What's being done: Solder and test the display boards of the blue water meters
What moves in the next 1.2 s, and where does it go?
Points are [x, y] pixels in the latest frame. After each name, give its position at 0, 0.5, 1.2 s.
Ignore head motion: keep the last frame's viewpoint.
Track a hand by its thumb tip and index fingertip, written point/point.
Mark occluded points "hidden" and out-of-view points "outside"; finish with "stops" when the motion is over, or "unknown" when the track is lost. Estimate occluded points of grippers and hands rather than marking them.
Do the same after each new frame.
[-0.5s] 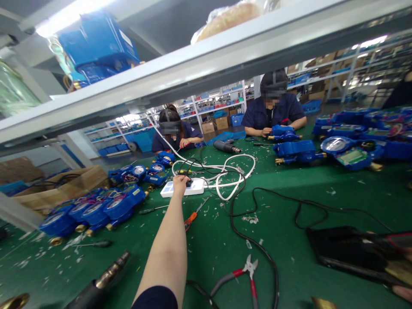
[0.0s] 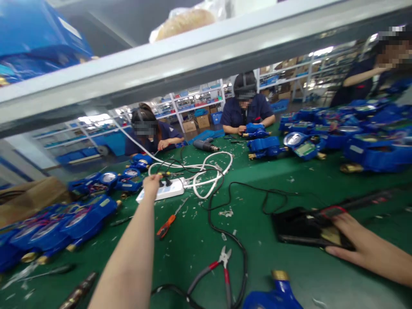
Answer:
black soldering iron stand with iron: [313, 229] [318, 231] outside
black power plug: [158, 180] [215, 190] [348, 214]

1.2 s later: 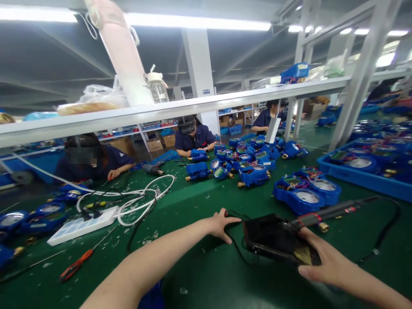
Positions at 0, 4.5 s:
left hand: [230, 237]/[234, 220] [165, 91]/[167, 90]

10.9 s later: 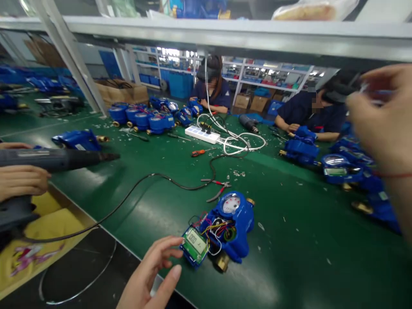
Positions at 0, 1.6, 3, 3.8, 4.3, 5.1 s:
blue water meter: [230, 225] [261, 301] [205, 223] stops
green LCD display board in blue holder: [195, 245] [195, 245] [249, 226] [254, 237] [254, 242] [257, 238]
left hand: [180, 264]/[186, 247] [234, 262]/[234, 246] [229, 213]/[220, 189] [238, 279]/[244, 268] [243, 249]/[232, 228] [243, 285]/[236, 268]

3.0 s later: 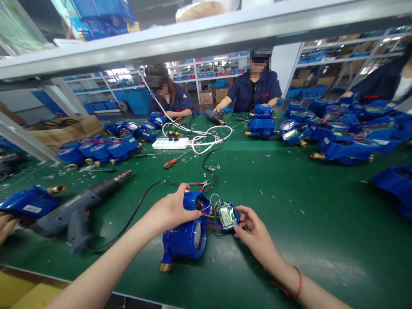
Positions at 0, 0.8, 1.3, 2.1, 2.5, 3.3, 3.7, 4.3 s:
green LCD display board in blue holder: [227, 215] [233, 223] [234, 228] [233, 223] [232, 227] [226, 221] [227, 218] [217, 213]
left hand: [201, 212]/[192, 192] [227, 269]/[232, 256] [226, 239]/[215, 223] [230, 273]/[225, 259] [228, 252]/[222, 226] [219, 270]/[214, 240] [185, 247]/[172, 221] [185, 243]/[171, 208]
right hand: [236, 226]/[235, 210] [237, 229]/[231, 209] [239, 224]/[232, 213] [236, 216]/[230, 209] [234, 217]/[229, 212] [230, 215]/[220, 215] [234, 217]/[223, 206] [222, 214]/[211, 205]

